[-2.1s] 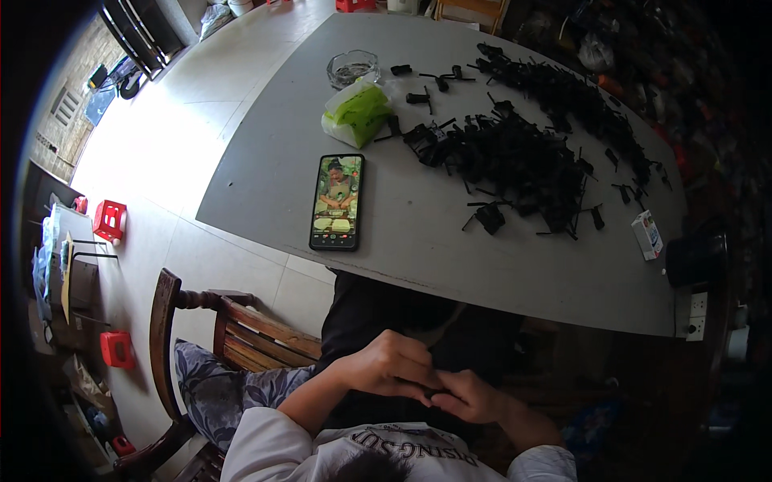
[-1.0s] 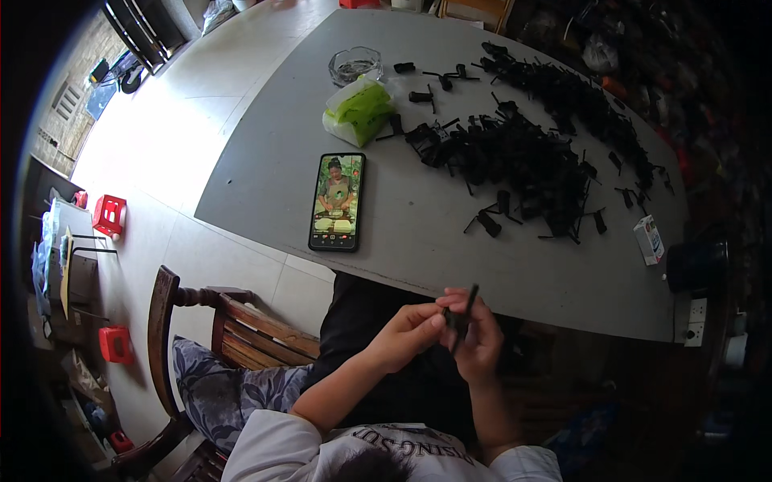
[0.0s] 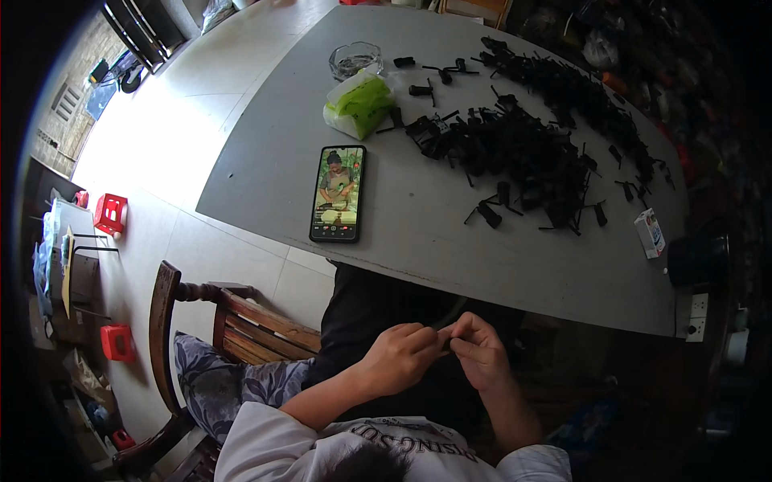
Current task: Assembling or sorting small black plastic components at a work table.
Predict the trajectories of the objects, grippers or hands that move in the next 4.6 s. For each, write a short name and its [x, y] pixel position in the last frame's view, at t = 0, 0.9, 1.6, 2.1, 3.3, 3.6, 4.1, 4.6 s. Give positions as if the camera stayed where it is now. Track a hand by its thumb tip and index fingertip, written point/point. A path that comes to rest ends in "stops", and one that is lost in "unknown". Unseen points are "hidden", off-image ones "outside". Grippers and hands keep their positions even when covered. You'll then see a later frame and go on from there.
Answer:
black plastic component: [445, 345] [431, 394] hidden hidden hidden hidden hidden hidden
black plastic component: [489, 214] [489, 214] [477, 233] [488, 252] [439, 361] [449, 366] [429, 390] [418, 326]
black plastic component: [503, 193] [503, 193] [495, 211] [530, 235] stops
left hand: [440, 355]/[451, 333] [425, 410]/[431, 391] [417, 334]/[417, 341] [439, 326]/[440, 314] [437, 370]/[454, 342] [437, 384]/[451, 357] [425, 398]/[432, 379] [413, 326]/[421, 322]
right hand: [455, 341]/[458, 335] [431, 406]/[423, 403] [476, 234]/[480, 221] [498, 253]/[490, 236] [446, 356]/[457, 347] [453, 354]/[442, 351] [436, 397]/[429, 396] [484, 277]/[492, 262]

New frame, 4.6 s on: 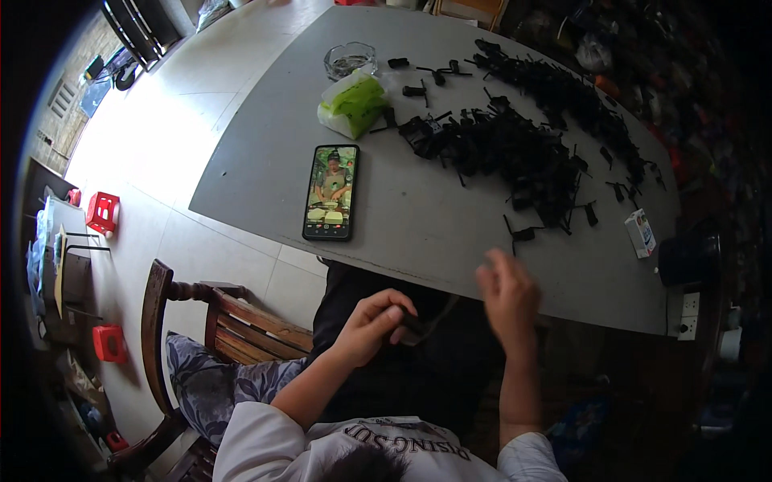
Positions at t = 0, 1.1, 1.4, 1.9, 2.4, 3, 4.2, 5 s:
black plastic component: [522, 234] [419, 374] [436, 332] [441, 352] hidden hidden hidden hidden
black plastic component: hidden hidden hidden hidden hidden [484, 239] [439, 336] [439, 349]
left hand: [406, 324]/[414, 320] [418, 393]/[425, 376] [435, 359]/[430, 325] [436, 362]/[447, 339] [427, 347]/[436, 325] [402, 319]/[408, 321] [427, 347]/[439, 323] [433, 360]/[437, 336]
right hand: [477, 276]/[484, 261] [422, 388]/[414, 382] [433, 346]/[438, 328] [440, 365]/[444, 348] [453, 321]/[454, 310] [495, 242]/[495, 227] [435, 341]/[445, 333] [459, 337]/[439, 337]

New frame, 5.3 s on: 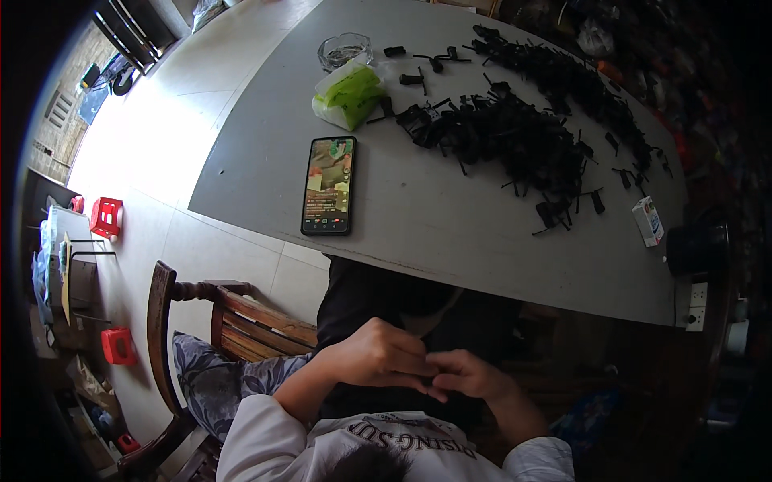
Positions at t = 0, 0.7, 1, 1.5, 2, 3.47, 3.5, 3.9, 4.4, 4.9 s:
black plastic component: [545, 214] [545, 214] [528, 217] [444, 324] [429, 384] [446, 326] [448, 320] [391, 320] hidden hidden
black plastic component: hidden hidden hidden hidden hidden hidden hidden [554, 215] [529, 222] [442, 292]
black plastic component: hidden hidden hidden hidden hidden hidden hidden [541, 216] [512, 211] [512, 211]
left hand: [421, 388]/[431, 368] [439, 332]/[448, 305] [425, 332]/[432, 307] [439, 335]/[444, 309] [423, 396]/[433, 378] [436, 337]/[447, 314] [427, 329]/[435, 307] [393, 292]/[400, 297] [432, 303]/[433, 296] [436, 302]/[433, 288]
right hand: [434, 375]/[420, 367] [527, 250]/[536, 235] [523, 237]/[527, 225] [469, 332]/[459, 334] [434, 392]/[425, 383] [462, 324]/[460, 315] [466, 308]/[467, 295] [544, 224]/[548, 202] [530, 226]/[541, 212] [450, 304]/[457, 290]

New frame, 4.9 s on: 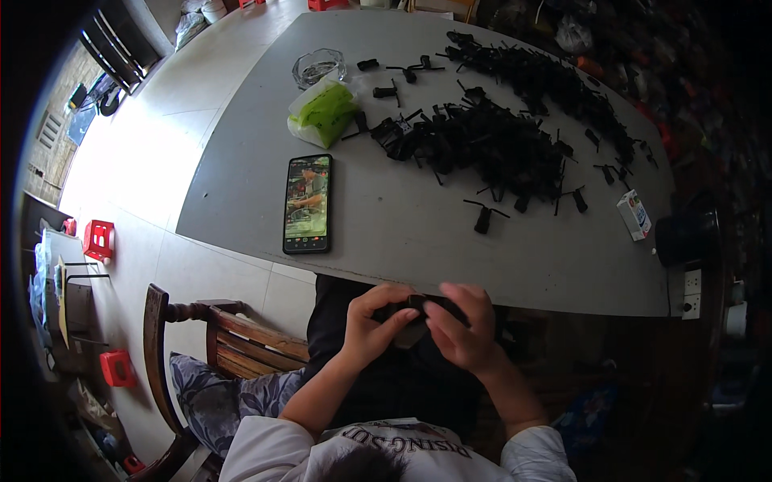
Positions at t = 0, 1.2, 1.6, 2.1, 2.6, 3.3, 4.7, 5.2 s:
black plastic component: [421, 304] [427, 348] [414, 382] [372, 351] hidden hidden hidden hidden
black plastic component: [484, 219] [484, 219] [484, 219] [478, 226] [427, 311] [425, 337] [416, 386] [397, 340]
left hand: [416, 314]/[413, 300] [429, 363]/[419, 338] [413, 396]/[414, 373] [380, 324]/[387, 337] [413, 314]/[426, 310] [420, 349]/[429, 328] [415, 392]/[421, 375] [385, 327]/[393, 325]
right hand: [430, 315]/[435, 301] [447, 332]/[428, 328] [419, 386]/[413, 382] [467, 233]/[478, 226] [422, 319]/[428, 298] [429, 342]/[437, 333] [422, 391]/[411, 381] [502, 226]/[504, 214]

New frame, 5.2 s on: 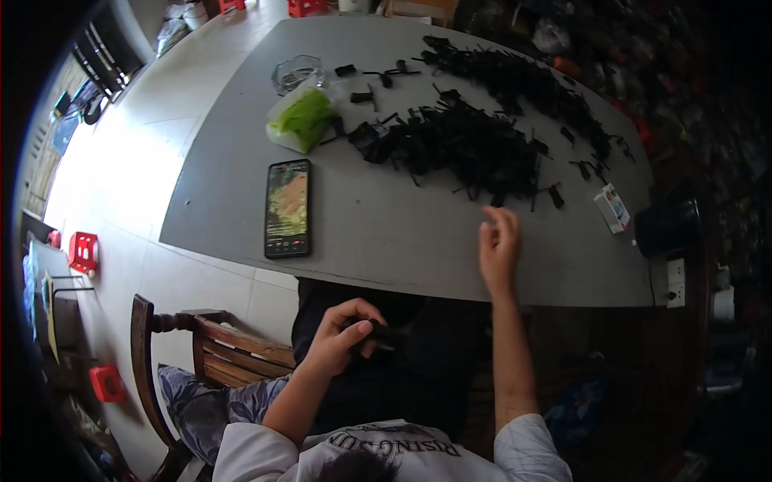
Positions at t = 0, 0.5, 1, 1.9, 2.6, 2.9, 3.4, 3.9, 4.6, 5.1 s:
black plastic component: hidden [506, 218] [469, 257] [411, 341] [419, 347] [408, 378] hidden hidden hidden hidden
black plastic component: hidden [482, 204] [482, 204] [482, 204] [482, 204] [482, 204] [482, 204] [481, 225] [411, 299] [408, 331]
left hand: [369, 326]/[377, 324] [373, 317]/[376, 327] [404, 329]/[398, 315] [408, 349]/[407, 334] [410, 361]/[409, 338] [400, 385]/[407, 367] [404, 369]/[404, 352] [408, 333]/[413, 310] [407, 314]/[405, 289] [414, 343]/[421, 321]
right hand: [481, 225]/[482, 212] [505, 220]/[512, 215] [483, 240]/[476, 239] [417, 340]/[422, 332] [435, 337]/[418, 337] [421, 373]/[405, 365] [420, 340]/[418, 323] [481, 233]/[488, 218] [439, 295]/[435, 302] [421, 341]/[425, 327]

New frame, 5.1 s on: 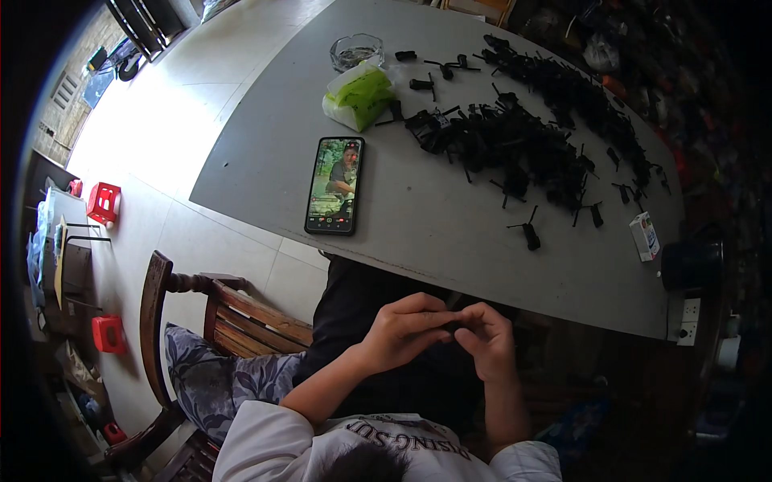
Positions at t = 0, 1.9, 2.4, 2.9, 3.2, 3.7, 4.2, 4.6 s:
black plastic component: [454, 327] [395, 329] hidden hidden hidden hidden hidden hidden
black plastic component: [531, 237] [529, 238] [449, 301] [442, 339] [442, 352] [448, 354] [446, 346] [438, 365]
left hand: [446, 339]/[457, 318] [413, 340]/[411, 331] [435, 310]/[442, 317] [437, 354]/[446, 329] [435, 363]/[453, 341] [434, 363]/[455, 341] [437, 358]/[460, 334] [435, 378]/[455, 348]
right hand: [454, 338]/[458, 325] [507, 253]/[517, 244] [456, 308]/[468, 294] [469, 358]/[458, 326] [460, 364]/[458, 339] [456, 361]/[459, 345] [451, 349]/[463, 338] [449, 347]/[445, 344]

